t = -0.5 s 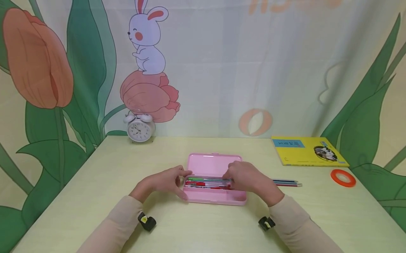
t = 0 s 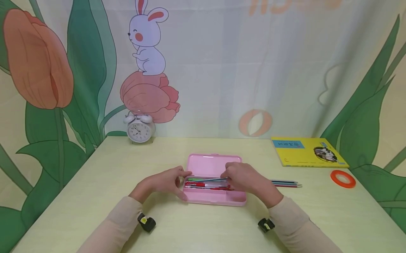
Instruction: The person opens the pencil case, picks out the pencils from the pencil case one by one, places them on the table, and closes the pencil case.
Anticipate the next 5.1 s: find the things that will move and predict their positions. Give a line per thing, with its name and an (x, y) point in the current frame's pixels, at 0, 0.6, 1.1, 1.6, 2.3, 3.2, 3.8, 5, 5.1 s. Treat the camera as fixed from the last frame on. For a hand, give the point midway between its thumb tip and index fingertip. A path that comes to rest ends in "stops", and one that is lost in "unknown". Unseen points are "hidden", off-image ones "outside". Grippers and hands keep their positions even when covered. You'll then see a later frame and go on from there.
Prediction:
blue striped pencil: (213, 180) (213, 179) (213, 180) (214, 179) (216, 178) (253, 183) (276, 186) (282, 195) (282, 195)
right hand: (223, 177) (219, 176) (213, 177) (209, 178) (215, 177) (249, 179) (274, 184) (275, 189) (274, 189)

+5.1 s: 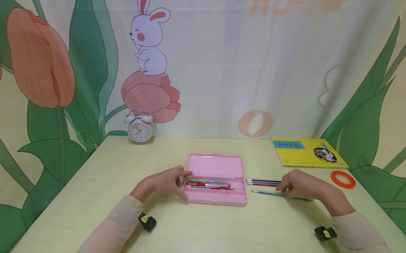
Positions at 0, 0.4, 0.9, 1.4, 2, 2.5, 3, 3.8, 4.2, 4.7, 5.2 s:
blue striped pencil: (282, 195) (280, 194) (278, 189) stops
right hand: (274, 189) (271, 189) (268, 186) (265, 182) (266, 181) (242, 174) (226, 178) (228, 181) (225, 181) (213, 182) (211, 183)

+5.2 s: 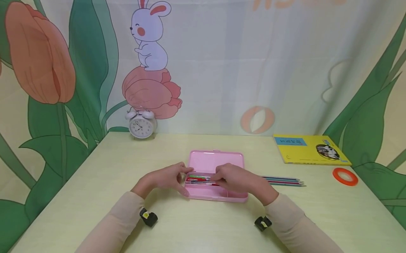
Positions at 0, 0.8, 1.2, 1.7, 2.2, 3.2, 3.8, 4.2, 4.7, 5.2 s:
black striped pencil: (213, 182) (213, 181) (214, 181) (231, 178) (264, 182) (282, 193) (279, 191) (279, 189) stops
right hand: (212, 179) (213, 179) (213, 176) (231, 174) (256, 179) (274, 187) (269, 187) (268, 185) (271, 184) (272, 183)

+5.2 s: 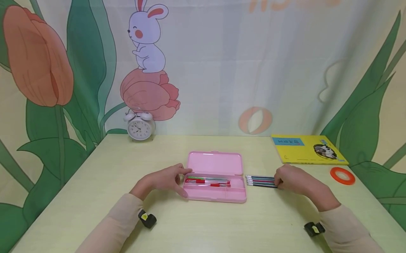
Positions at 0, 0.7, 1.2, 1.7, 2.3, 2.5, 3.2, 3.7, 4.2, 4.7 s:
left hand: (192, 178) (192, 178) (192, 178) (192, 178) (192, 178) (192, 178) (188, 168) stops
right hand: (271, 183) (269, 183) (269, 183) (264, 181) (239, 168) (235, 168) (236, 177) (235, 170) (238, 165) (236, 172)

